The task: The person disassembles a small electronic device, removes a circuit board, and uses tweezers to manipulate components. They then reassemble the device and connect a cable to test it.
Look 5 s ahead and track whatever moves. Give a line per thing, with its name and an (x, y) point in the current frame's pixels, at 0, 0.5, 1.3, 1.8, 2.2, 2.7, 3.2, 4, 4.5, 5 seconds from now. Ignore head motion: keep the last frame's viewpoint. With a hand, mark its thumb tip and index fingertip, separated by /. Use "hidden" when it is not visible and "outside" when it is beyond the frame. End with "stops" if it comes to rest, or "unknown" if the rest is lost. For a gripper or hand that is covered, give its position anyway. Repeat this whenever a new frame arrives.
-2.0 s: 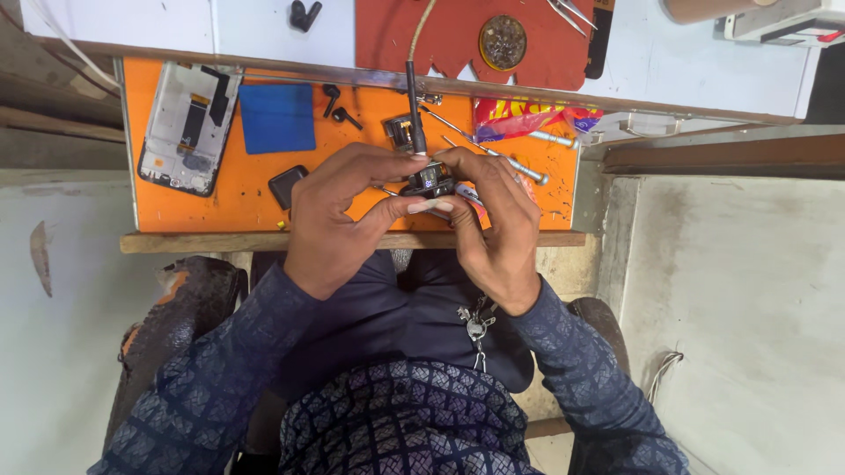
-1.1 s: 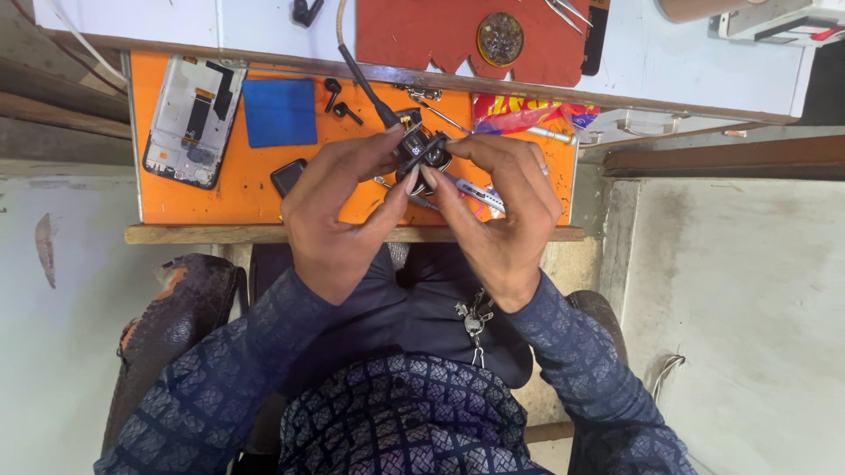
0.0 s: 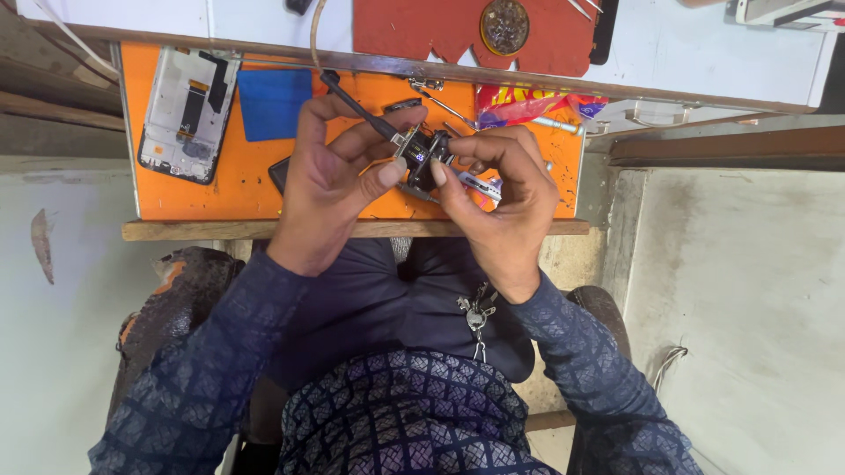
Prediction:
green circuit board wired to black earbud case insert: (413, 150) (403, 153) (409, 164) (404, 162) (396, 140) (394, 156) (398, 159) (410, 163) stops
beige charging cable with black plug: (368, 117) (356, 129) (365, 140) (357, 135) (352, 126) (351, 137) (354, 142) (366, 153) stops
small black earbud piece: (441, 145) (437, 149) (432, 166) (431, 166) (431, 170) (443, 169) (423, 169) (429, 165) stops
left hand: (398, 167)/(366, 108) (387, 167)/(392, 121) (397, 183)/(404, 137) (387, 180)/(399, 131) (372, 168)/(388, 113) (370, 171)/(374, 141) (380, 168)/(377, 143) (403, 178)/(392, 152) (404, 177)/(393, 152) (409, 180)/(394, 145)
right hand: (439, 172)/(456, 150) (443, 178)/(457, 155) (408, 202)/(430, 134) (403, 205)/(423, 130) (445, 180)/(429, 141) (457, 184)/(461, 150) (436, 179)/(441, 162) (431, 177)/(437, 148) stops

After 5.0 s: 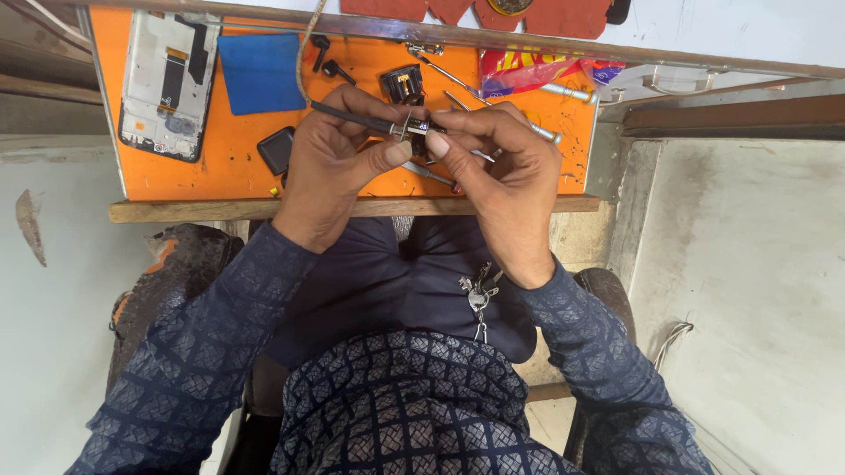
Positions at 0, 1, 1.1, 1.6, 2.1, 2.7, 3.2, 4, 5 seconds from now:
green circuit board wired to black earbud case insert: (409, 133) (408, 136) (408, 136) (397, 126) (416, 99) (496, 92) (523, 113) (509, 124) (506, 126)
beige charging cable with black plug: (363, 121) (362, 123) (362, 123) (347, 102) (371, 31) outside (478, 38) (458, 63) (462, 64)
small black earbud piece: (433, 131) (434, 128) (434, 128) (426, 140) (545, 103) hidden hidden hidden hidden
left hand: (408, 151)/(392, 112) (408, 166)/(401, 114) (408, 166)/(401, 114) (374, 128)/(398, 97) (371, 83)/(383, 38) (468, 71)/(490, 24) (497, 142)/(512, 86) (479, 134)/(488, 92) (481, 132)/(487, 92)
right hand: (436, 144)/(440, 119) (435, 151)/(441, 130) (436, 151)/(442, 131) (442, 145)/(450, 125) (580, 69)/(542, 57) (516, 101)/(518, 85) (568, 114)/(561, 123) (562, 127)/(551, 132) (558, 128)/(546, 134)

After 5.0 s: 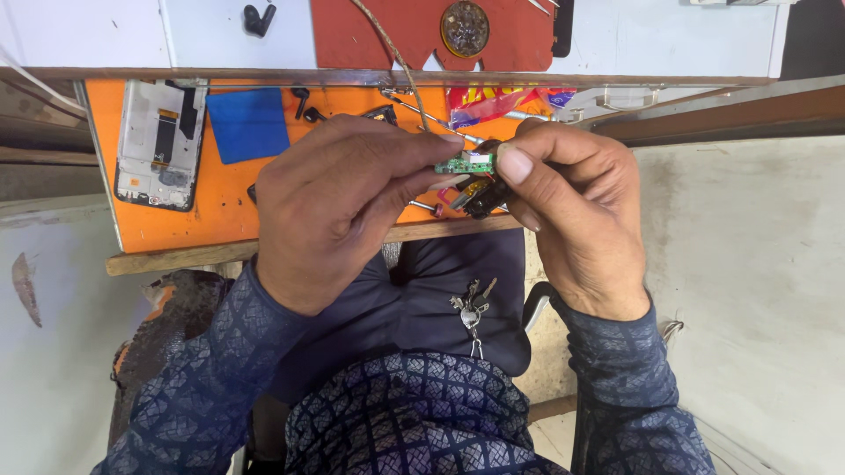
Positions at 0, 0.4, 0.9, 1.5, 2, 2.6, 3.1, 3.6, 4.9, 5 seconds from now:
green circuit board wired to black earbud case insert: (467, 165) (467, 166) (464, 165) (466, 173) (449, 160) (456, 167) (454, 175) (452, 179) (439, 169) (439, 169)
beige charging cable with black plug: (422, 116) (421, 117) (438, 116) (429, 128) (419, 202) (435, 204) (439, 199) (443, 196) (481, 184) (478, 186)
left hand: (445, 173)/(446, 140) (446, 177)/(445, 144) (438, 175)/(442, 145) (438, 172)/(452, 151) (419, 157)/(420, 133) (433, 153)/(417, 159) (431, 158)/(408, 174) (426, 160)/(404, 181) (418, 149)/(405, 180) (418, 149)/(407, 177)
right hand: (513, 162)/(504, 167) (512, 162)/(501, 167) (501, 175)/(496, 168) (491, 169)/(483, 157) (478, 176)/(468, 150) (482, 171)/(480, 177) (484, 171)/(478, 184) (483, 175)/(476, 185) (486, 158)/(466, 168) (485, 161)/(467, 168)

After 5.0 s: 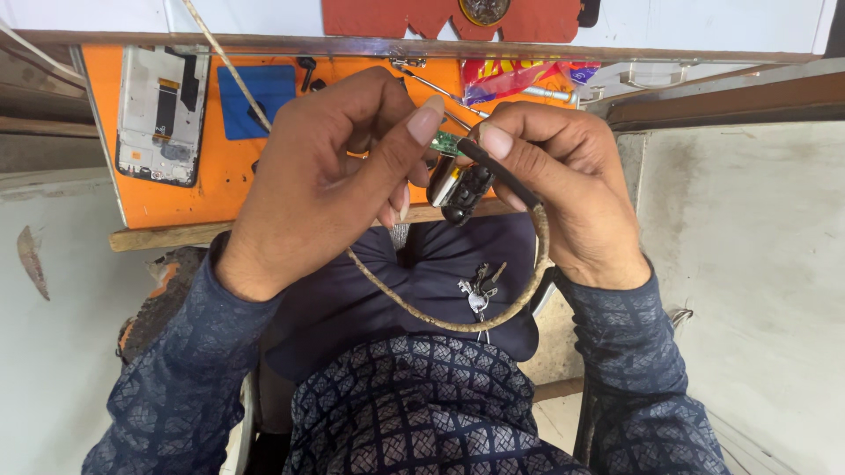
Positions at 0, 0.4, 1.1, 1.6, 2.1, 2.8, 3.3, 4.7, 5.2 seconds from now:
green circuit board wired to black earbud case insert: (449, 145) (451, 137) (455, 134) (460, 126) (455, 129) (465, 132) (455, 129) (395, 92) (432, 115)
beige charging cable with black plug: (491, 165) (453, 183) (431, 177) (432, 167) (436, 173) (433, 177) (431, 173) (368, 125) (195, 106)
left hand: (427, 123)/(414, 154) (427, 118)/(412, 140) (427, 120)/(408, 131) (437, 123)/(421, 120) (435, 125)/(421, 132) (442, 140)/(429, 135) (434, 128)/(422, 130) (376, 79)/(378, 78) (403, 130)/(399, 99)
right hand: (500, 138)/(479, 146) (490, 139)/(479, 146) (484, 148)/(475, 128) (484, 142)/(483, 125) (480, 147)/(479, 131) (471, 150)/(480, 143) (475, 151)/(473, 130) outside (444, 131)/(447, 57)

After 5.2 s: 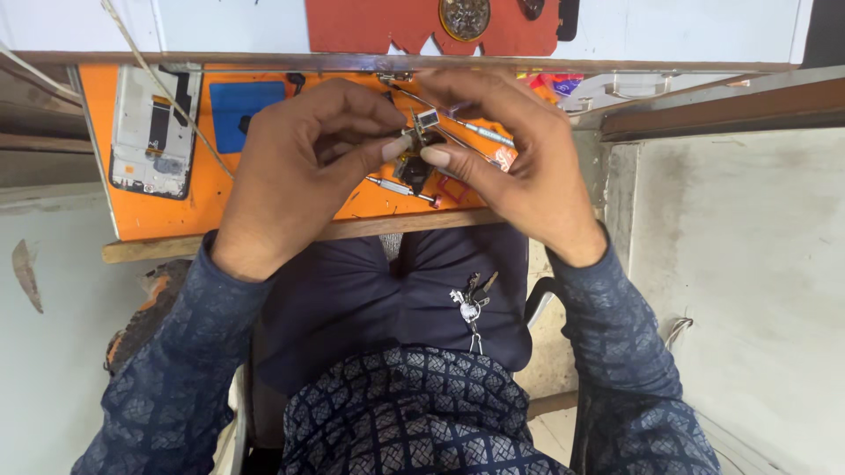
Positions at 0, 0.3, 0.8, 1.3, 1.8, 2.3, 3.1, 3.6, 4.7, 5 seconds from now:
beige charging cable with black plug: (198, 129) (199, 135) (369, 131) (239, 225) stops
left hand: (395, 148)/(390, 120) (392, 144)/(404, 124) (364, 133)/(370, 103) (430, 177)/(442, 121) (414, 161)/(421, 127) (395, 148)/(415, 119) (401, 150)/(414, 126) (401, 148)/(415, 125) (401, 150)/(423, 132) (399, 146)/(421, 135)
right hand: (433, 149)/(434, 81) (416, 150)/(418, 105) (439, 121)/(431, 99) (448, 137)/(456, 112) (428, 141)/(438, 133) (429, 152)/(428, 143) (438, 158)/(441, 155) (443, 161)/(445, 161) (435, 158)/(452, 154) (436, 157)/(450, 154)

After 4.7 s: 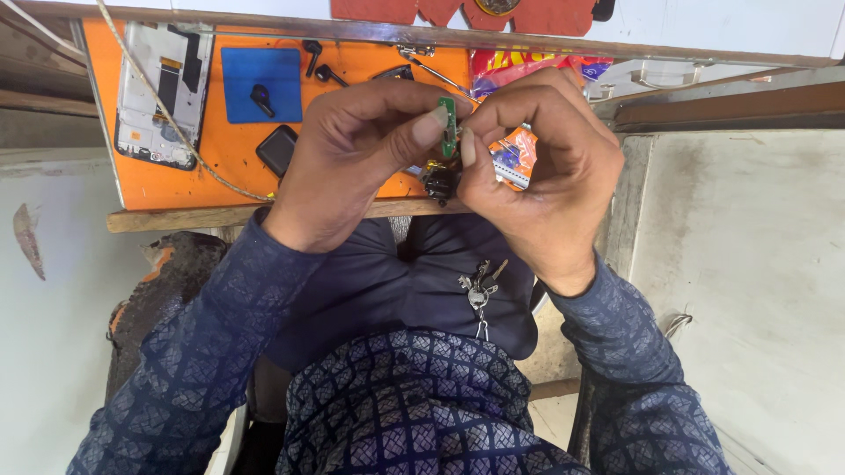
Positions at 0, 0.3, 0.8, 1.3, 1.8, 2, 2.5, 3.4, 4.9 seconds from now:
green circuit board wired to black earbud case insert: (448, 128) (444, 129) (438, 125) (449, 130) (451, 138) (447, 134) (447, 137) (446, 140) (457, 144)
left hand: (433, 129)/(456, 112) (431, 126)/(453, 116) (420, 120)/(442, 110) (426, 124)/(451, 121) (432, 133)/(451, 130) (428, 127)/(447, 124) (430, 131)/(449, 128) stops
right hand: (466, 141)/(485, 137) (468, 140)/(483, 136) (561, 94)/(556, 126) (469, 140)/(487, 89) (474, 118)/(480, 105) (470, 137)/(476, 103) (467, 132)/(473, 103) (460, 140)/(473, 114) (475, 144)/(492, 116)

